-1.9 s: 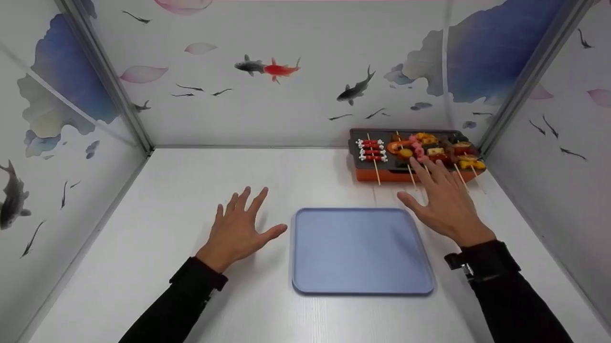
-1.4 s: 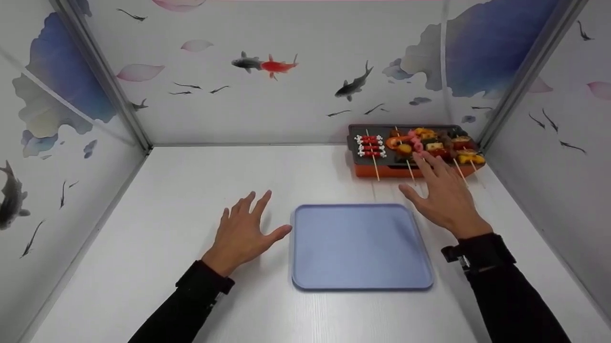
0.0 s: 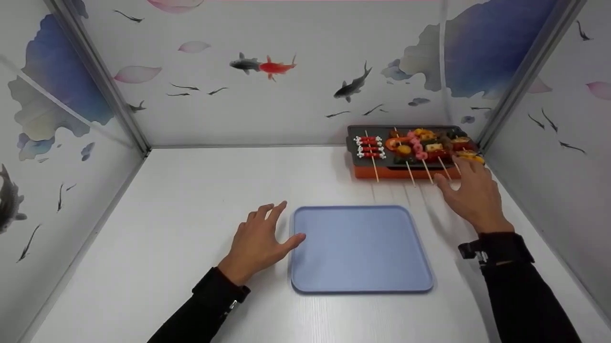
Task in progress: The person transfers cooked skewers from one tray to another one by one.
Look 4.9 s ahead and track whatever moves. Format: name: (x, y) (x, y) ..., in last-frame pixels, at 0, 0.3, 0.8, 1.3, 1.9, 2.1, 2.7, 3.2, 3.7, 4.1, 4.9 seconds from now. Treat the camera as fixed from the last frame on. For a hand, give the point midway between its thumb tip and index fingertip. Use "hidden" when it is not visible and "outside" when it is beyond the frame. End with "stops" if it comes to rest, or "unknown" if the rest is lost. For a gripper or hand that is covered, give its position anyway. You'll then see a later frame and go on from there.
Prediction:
left hand: (299, 220) (301, 223) (305, 225) (307, 228) (304, 229) (300, 231) (298, 233) stops
right hand: (446, 168) (456, 168) (467, 167) (476, 165) (476, 165) (477, 166) (479, 173) stops

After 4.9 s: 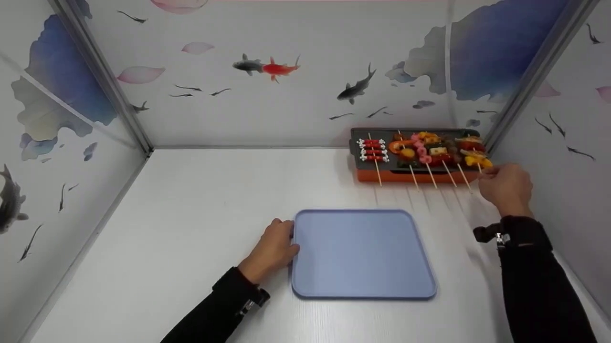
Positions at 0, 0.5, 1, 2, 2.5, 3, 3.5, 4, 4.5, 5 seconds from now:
skewer with green, red and yellow peppers: (473, 149) (468, 148) (454, 150) (423, 158) (405, 161) (386, 168) (372, 177) (361, 182) (351, 192) (339, 207)
right hand: (486, 181) (479, 179) (464, 181) (433, 192) (419, 197) (403, 206) (390, 214) (381, 221) (370, 231) (359, 246)

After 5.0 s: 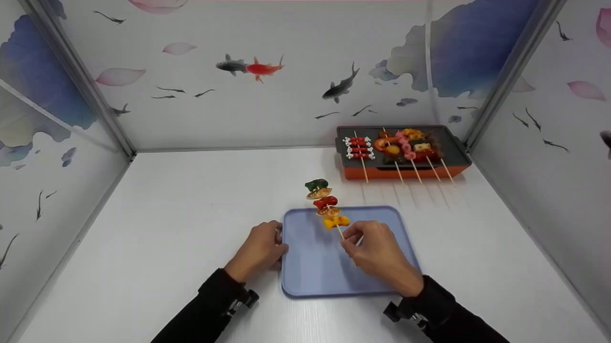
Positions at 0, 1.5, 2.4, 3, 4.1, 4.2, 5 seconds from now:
skewer with green, red and yellow peppers: (327, 205) (303, 239) (301, 244) stops
right hand: (347, 243) (320, 279) (305, 288) (313, 275) (343, 221) (346, 218) (368, 197)

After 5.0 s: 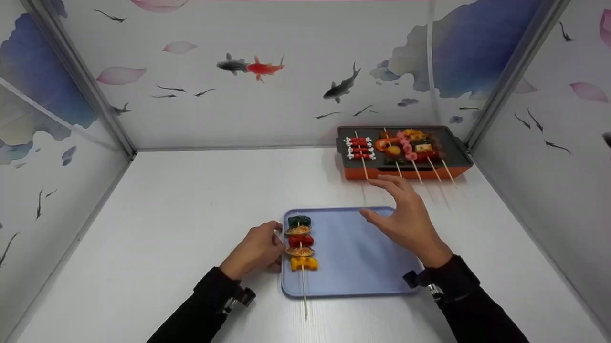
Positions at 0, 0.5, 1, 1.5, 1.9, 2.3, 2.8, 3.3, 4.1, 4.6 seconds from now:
right hand: (368, 198) (391, 184) (417, 175) (438, 169) (451, 170) (451, 171) (450, 172) (452, 174) stops

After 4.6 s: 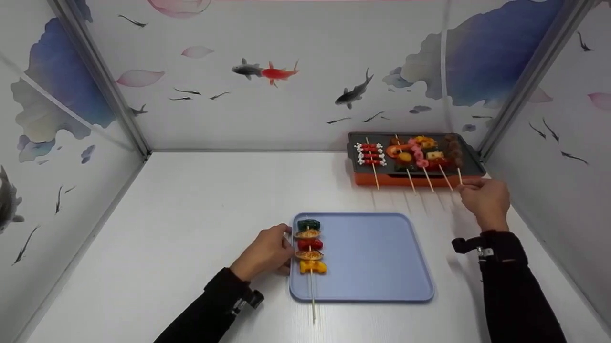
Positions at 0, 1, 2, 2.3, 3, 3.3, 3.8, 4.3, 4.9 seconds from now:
brown meatball skewer: (455, 153) (445, 159) (399, 174) (384, 180) (358, 206) (349, 216) (340, 232) (335, 243) (332, 244)
right hand: (462, 187) (450, 199) (411, 218) (398, 225) (375, 251) (369, 263) (362, 280) (356, 290) (347, 293)

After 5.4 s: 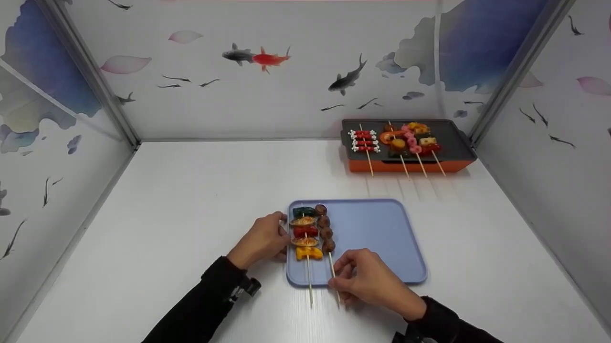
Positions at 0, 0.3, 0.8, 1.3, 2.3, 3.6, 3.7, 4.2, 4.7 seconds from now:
right hand: (336, 280) (334, 280) (336, 279) (343, 264) (365, 224) (422, 175) (426, 172) (436, 161) (440, 160)

